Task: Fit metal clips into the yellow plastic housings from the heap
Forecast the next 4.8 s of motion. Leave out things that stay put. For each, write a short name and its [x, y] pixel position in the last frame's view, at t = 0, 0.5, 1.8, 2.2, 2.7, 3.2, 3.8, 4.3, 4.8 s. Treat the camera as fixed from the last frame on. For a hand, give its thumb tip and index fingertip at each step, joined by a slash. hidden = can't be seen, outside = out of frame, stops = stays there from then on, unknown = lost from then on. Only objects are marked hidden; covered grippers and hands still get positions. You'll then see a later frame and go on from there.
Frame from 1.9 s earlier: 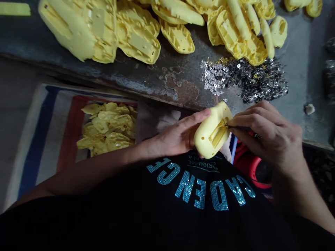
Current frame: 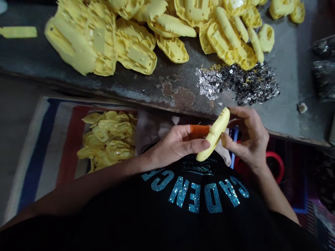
yellow plastic housing: [214, 134] [199, 126] [200, 121] [204, 125] [205, 131] [209, 137] [209, 137] [206, 136] [206, 140]
left hand: [211, 144]/[219, 136] [192, 128]/[200, 111] [196, 115]/[206, 109] [200, 114]/[211, 113] [200, 118]/[216, 122] [204, 123]/[221, 128] [205, 123]/[218, 125] [200, 121]/[221, 124] [203, 129]/[220, 123]
right hand: [220, 133]/[225, 113] [218, 119]/[216, 108] [229, 118]/[228, 120] [229, 123]/[227, 122] [229, 124]/[229, 126] [219, 128]/[220, 126] [218, 128]/[227, 122] [223, 129]/[216, 131] [209, 134]/[221, 137]

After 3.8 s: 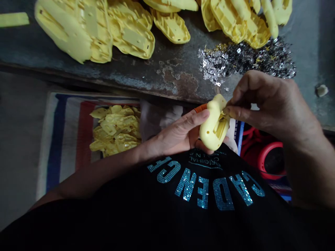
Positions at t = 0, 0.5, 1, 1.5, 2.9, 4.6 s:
yellow plastic housing: [215, 123] [211, 122] [212, 127] [213, 127] [206, 127] hidden
yellow plastic housing: [172, 27] [172, 27] [172, 27] [172, 27] [172, 27] [204, 22]
left hand: [210, 106]/[224, 110] [204, 104]/[227, 109] [208, 112]/[227, 109] [207, 111]/[224, 113] [189, 113]/[220, 108] [129, 107]/[130, 91]
right hand: [224, 113]/[235, 105] [230, 114]/[222, 116] [215, 120]/[228, 123] [216, 120]/[225, 118] [222, 115]/[216, 106] [221, 9]/[229, 34]

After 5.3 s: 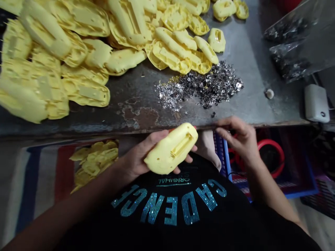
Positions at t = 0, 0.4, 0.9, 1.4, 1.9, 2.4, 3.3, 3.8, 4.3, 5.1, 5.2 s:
yellow plastic housing: [171, 149] [165, 140] [175, 139] [169, 151] [171, 153] [174, 152] [174, 154] [173, 152] [126, 134] [152, 144] [152, 147]
small metal clip: hidden hidden [224, 115] [192, 129] [192, 132] [193, 130] hidden hidden hidden hidden hidden
left hand: [168, 130]/[193, 135] [161, 123]/[183, 128] [168, 119]/[195, 130] [170, 128]/[196, 140] [167, 127]/[200, 130] [168, 124]/[201, 132] [166, 137]/[194, 128] unknown
right hand: [214, 130]/[213, 128] [223, 116]/[222, 116] [225, 119]/[223, 119] [196, 133]/[190, 135] [197, 137]/[189, 137] [203, 133]/[186, 129] [190, 144]/[188, 131] [189, 141]/[187, 131] [178, 126]/[181, 123] [180, 132]/[176, 131] [181, 135]/[177, 134]

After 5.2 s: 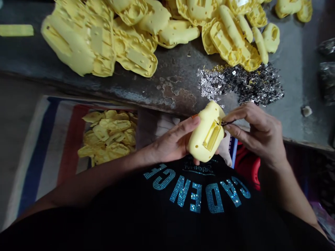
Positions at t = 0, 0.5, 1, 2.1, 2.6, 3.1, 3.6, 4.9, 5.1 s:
yellow plastic housing: [207, 132] [209, 137] [210, 138] [217, 137] [218, 137] [194, 114] [208, 134] [207, 136] [208, 138]
small metal clip: [222, 123] [224, 132] [223, 131] hidden hidden hidden hidden hidden hidden
small metal clip: hidden hidden hidden hidden hidden hidden [218, 123] [212, 128] [214, 129]
left hand: [200, 116]/[216, 129] [206, 123]/[225, 126] [206, 123]/[228, 130] [221, 143]/[220, 121] [217, 148]/[217, 138] [184, 104]/[198, 103] [202, 116]/[219, 122] [203, 120]/[224, 123] [203, 123]/[224, 121]
right hand: [222, 127]/[223, 126] [225, 135]/[228, 135] [223, 136]/[226, 136] [220, 137]/[221, 112] [221, 135]/[232, 115] [224, 105]/[221, 107] [218, 124]/[221, 123] [220, 134]/[207, 130] [224, 134]/[211, 131]

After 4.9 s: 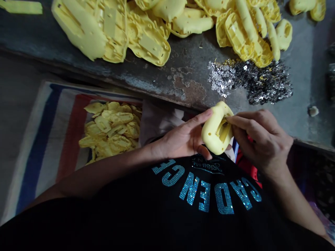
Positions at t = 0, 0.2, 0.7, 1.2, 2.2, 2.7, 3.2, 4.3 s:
yellow plastic housing: [218, 128] [219, 129] [220, 131] [221, 132] [141, 115] hidden hidden hidden
yellow plastic housing: [150, 47] [150, 47] [150, 47] [150, 47] [150, 47] [154, 24] [217, 123] [216, 115]
small metal clip: [225, 120] [226, 120] [227, 122] [232, 125] hidden hidden hidden hidden
left hand: [217, 110]/[234, 117] [219, 112]/[234, 114] [220, 117]/[234, 118] [222, 119]/[232, 115] [129, 121]/[146, 118] [95, 125]/[90, 120] [214, 100]/[231, 118] [213, 98]/[226, 110]
right hand: [231, 127]/[220, 121] [235, 127]/[225, 122] [238, 130]/[226, 125] [232, 124]/[236, 118] [149, 102]/[128, 79] [175, 44]/[171, 42] [246, 126]/[232, 124] [258, 104]/[257, 106]

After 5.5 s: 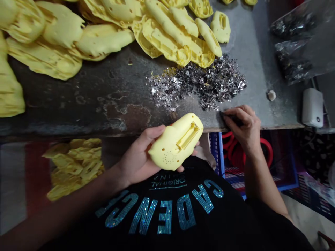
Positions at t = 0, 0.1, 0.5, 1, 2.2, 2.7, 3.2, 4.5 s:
yellow plastic housing: [176, 142] [175, 144] [166, 155] [166, 155] [164, 156] [160, 160] [158, 168] [156, 172]
small metal clip: [221, 113] [222, 113] [200, 130] [198, 130] [197, 128] [196, 130] [197, 134] [195, 136]
left hand: [164, 124]/[189, 130] [167, 125]/[191, 129] [167, 131]/[191, 132] [162, 133]/[191, 129] [165, 135]/[197, 131] [159, 136]/[195, 129] [164, 142]/[192, 128] [167, 142]/[191, 132]
right hand: [224, 116]/[223, 115] [223, 118]/[222, 118] [201, 134]/[200, 136] [201, 135]/[198, 137] [205, 133]/[192, 128] [205, 134]/[189, 129] [198, 135]/[201, 139] [189, 144]/[202, 138]

